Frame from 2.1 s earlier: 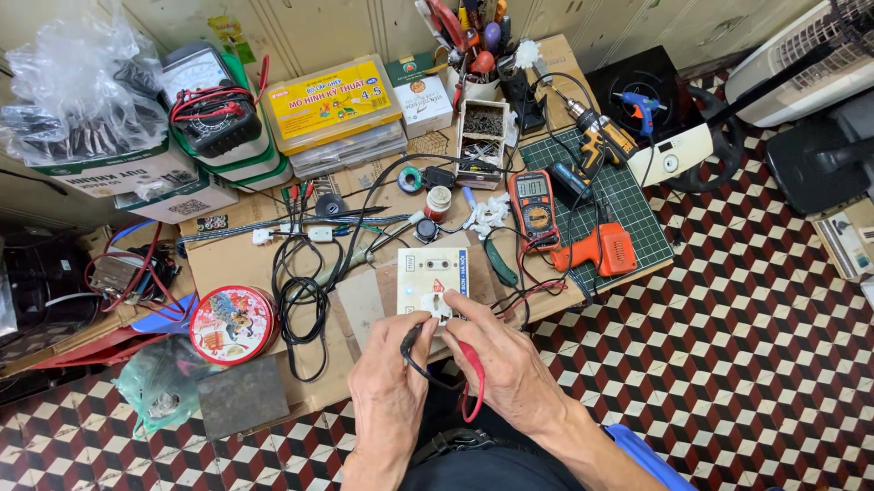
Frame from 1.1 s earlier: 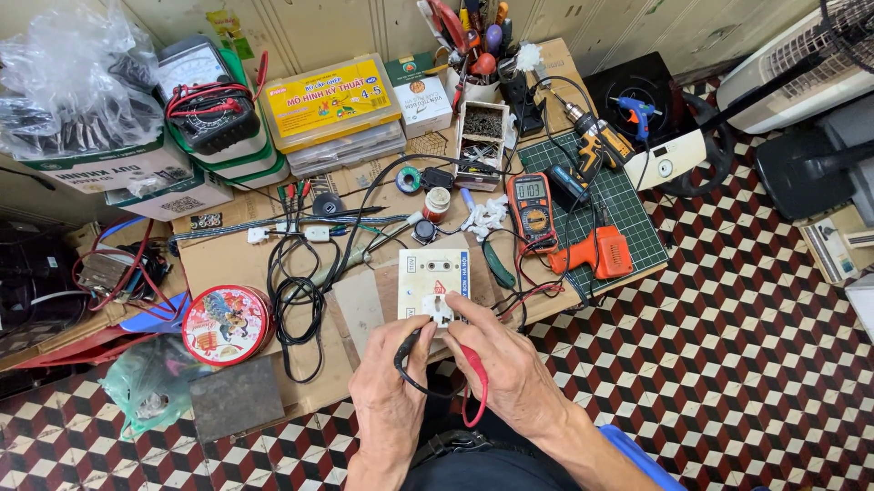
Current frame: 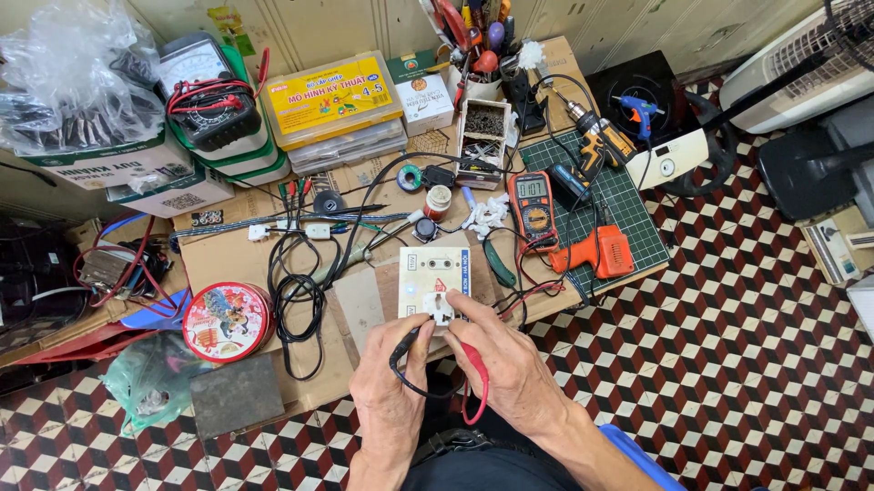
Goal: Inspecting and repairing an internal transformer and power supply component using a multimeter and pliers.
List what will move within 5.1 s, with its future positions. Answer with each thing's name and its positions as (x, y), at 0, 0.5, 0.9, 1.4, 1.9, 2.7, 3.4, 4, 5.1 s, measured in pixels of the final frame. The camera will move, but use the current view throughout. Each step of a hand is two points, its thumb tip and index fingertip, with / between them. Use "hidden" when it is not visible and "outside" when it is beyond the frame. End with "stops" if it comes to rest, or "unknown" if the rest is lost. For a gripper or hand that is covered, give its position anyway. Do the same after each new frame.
black multimeter probe: (406, 344) (405, 343) (404, 345) (403, 348) (404, 346) (405, 345) (405, 347) (410, 363) (421, 422)
red multimeter probe: (472, 356) (473, 355) (473, 358) (473, 359) (474, 358) (474, 357) (474, 357) (511, 374) (600, 354)
left hand: (427, 332)/(421, 317) (427, 333)/(420, 318) (426, 334)/(419, 319) (424, 336)/(418, 321) (425, 335)/(418, 320) (426, 333)/(419, 320) (427, 335)/(419, 322) (436, 347)/(425, 332) (439, 402)/(436, 381)
right hand: (450, 349)/(454, 326) (449, 349)/(452, 326) (450, 351)/(453, 328) (451, 353)/(452, 330) (451, 351)/(452, 328) (453, 349)/(453, 328) (452, 351)/(454, 329) (479, 359)/(484, 344) (576, 343)/(579, 325)

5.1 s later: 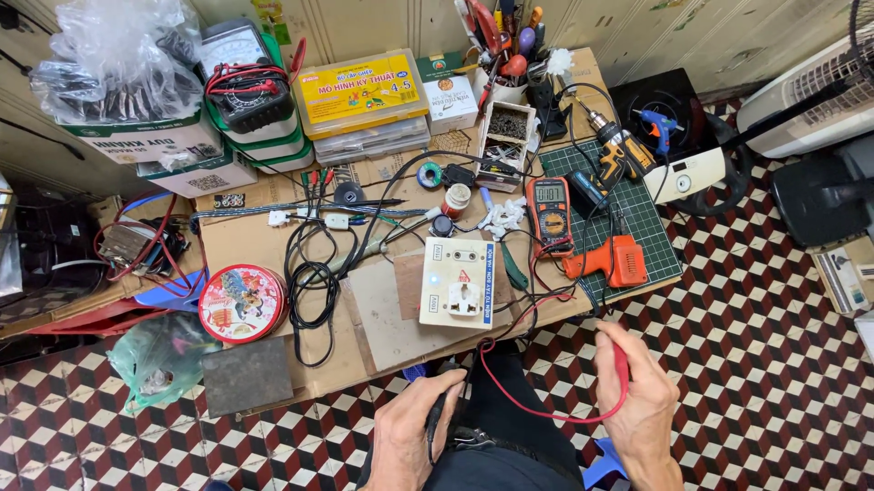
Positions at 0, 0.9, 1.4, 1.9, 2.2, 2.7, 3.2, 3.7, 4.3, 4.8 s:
black multimeter probe: (438, 409) (460, 386) (442, 394) (465, 388) (561, 368) (679, 217) (571, 176) hidden hidden hidden
red multimeter probe: (619, 357) (616, 343) (602, 350) (555, 350) (572, 392) (676, 222) (576, 183) hidden hidden hidden
left hand: (456, 392)/(456, 371) (466, 408)/(468, 391) (452, 401)/(446, 387) (468, 394)/(465, 377) (547, 372)/(539, 358) (628, 333)/(615, 280) (582, 320)/(566, 290) (526, 340)/(540, 349) (399, 358)/(403, 342) (576, 310)/(573, 317)
right hand: (595, 345)/(599, 328) (589, 344)/(607, 326) (584, 347)/(603, 324) (565, 347)/(554, 335) (574, 378)/(565, 371) (676, 230)/(658, 221) (587, 170)/(578, 169) (568, 193)/(560, 180) (521, 232)/(509, 226) (638, 148)/(633, 151)

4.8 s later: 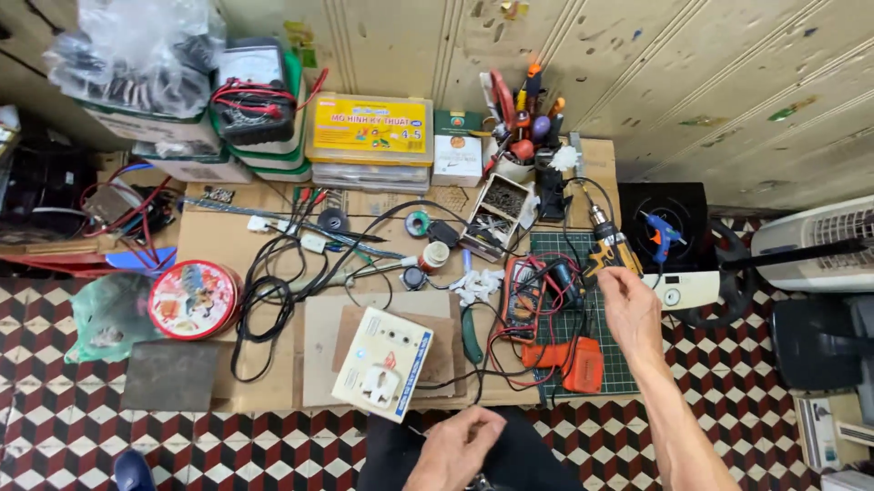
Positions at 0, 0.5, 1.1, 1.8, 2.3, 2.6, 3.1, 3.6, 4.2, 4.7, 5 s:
transformer unit with cream faceplate: (384, 361) (384, 361) (384, 361) (384, 361) (384, 361) (384, 361) (384, 361) (389, 366) (421, 362) (438, 366) (435, 373)
black power plug with cord: (560, 187) (565, 182) (549, 197) (568, 177) stops
left hand: (491, 423)/(490, 425) (570, 227)/(556, 210) (545, 226)/(544, 229) (548, 218)/(550, 207) (567, 200)/(548, 189) (655, 224)/(631, 200) (222, 383)/(241, 385) (331, 375)/(337, 366) (346, 366)/(355, 359) (354, 362)/(357, 362) (369, 349)/(377, 370)
right hand: (604, 276)/(602, 274) (572, 174)/(574, 169) (560, 192)/(561, 193) (585, 149)/(586, 162) (604, 176)/(607, 167) (630, 233)/(637, 215) (455, 332)/(446, 318) (416, 350)/(418, 331) (458, 345)/(451, 330) (483, 353)/(465, 337) (481, 359)/(461, 339)

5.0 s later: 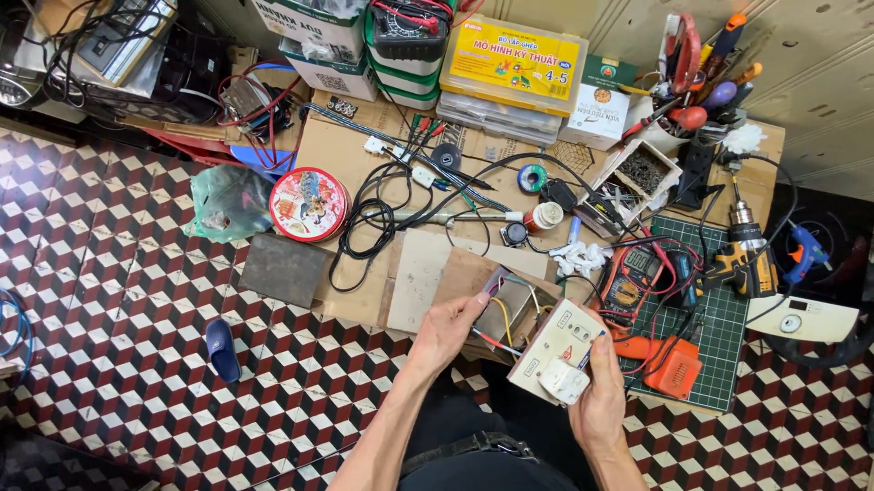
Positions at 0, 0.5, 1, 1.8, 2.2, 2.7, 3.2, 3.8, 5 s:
transformer unit with cream faceplate: (542, 337) (541, 346) (493, 303) (489, 315) (482, 307) (485, 301) stops
left hand: (482, 297)/(480, 318) (481, 328)/(485, 314) (438, 308)/(437, 290) (500, 313)/(503, 299) (513, 316)/(517, 303) (520, 311)/(523, 302) stops
right hand: (606, 338)/(580, 311) (614, 344)/(594, 332) (575, 290)/(544, 292) (538, 356)/(546, 337) (525, 353)/(532, 344) (526, 349)/(533, 342) (526, 348)/(530, 343) (527, 349)/(531, 343) (530, 344)/(536, 337)

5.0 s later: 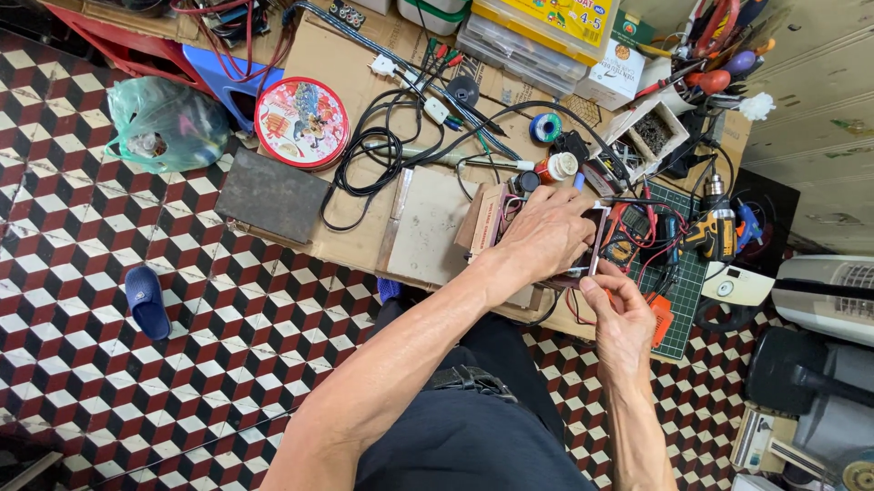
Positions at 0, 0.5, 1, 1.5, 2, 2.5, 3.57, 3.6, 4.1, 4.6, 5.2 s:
transformer unit with cream faceplate: (546, 237) (554, 238) (566, 240) (587, 235) (588, 240) (586, 252) (549, 251) (549, 251) (553, 251) (550, 249) (522, 245)
left hand: (583, 250)/(581, 243) (592, 257)/(589, 244) (597, 259)/(593, 241) (597, 259)/(597, 241) (602, 261)/(600, 243) (548, 227)/(540, 202) (518, 299)/(492, 241) (519, 297)/(493, 240) (524, 282)/(496, 234) (530, 285)/(493, 229) (465, 286)/(456, 265)
right hand: (585, 285)/(588, 280) (602, 286)/(605, 273) (616, 268)/(618, 245) (617, 260)/(614, 248) (611, 263)/(607, 259) (652, 297)/(638, 288) (549, 332)/(558, 296) (552, 331)/(563, 295) (547, 320)/(564, 280) (541, 331)/(562, 288) (545, 342)/(546, 320)

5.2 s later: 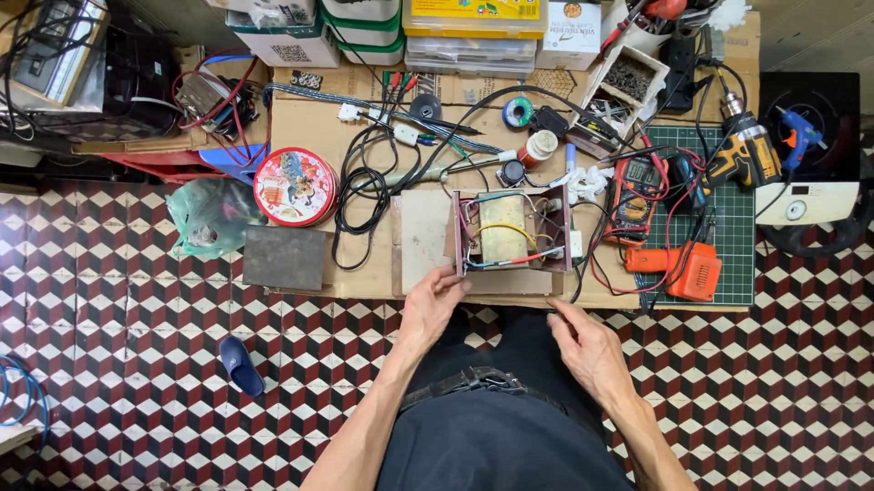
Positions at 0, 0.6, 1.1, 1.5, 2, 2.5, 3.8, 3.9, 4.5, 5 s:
white plug adapter: (575, 244) (575, 244) (575, 244) (582, 235) (573, 249) (627, 245) (628, 272) (629, 272) (627, 283) (636, 286)
left hand: (465, 284)/(456, 267) (473, 282)/(458, 260) (479, 271)/(462, 261) (510, 289)/(447, 239) (568, 283)/(462, 285) (571, 282)/(479, 291) (617, 298)/(618, 282) (617, 296)/(618, 282) (614, 293)/(615, 284) (617, 290)/(619, 276)
right hand: (554, 320)/(554, 298) (542, 332)/(541, 313) (595, 280)/(596, 264) (577, 253)/(577, 214) (572, 266)/(561, 233) (626, 266)/(622, 227) (638, 263)/(602, 259) (638, 265)/(603, 260) (643, 305)/(624, 264) (657, 297)/(630, 265)

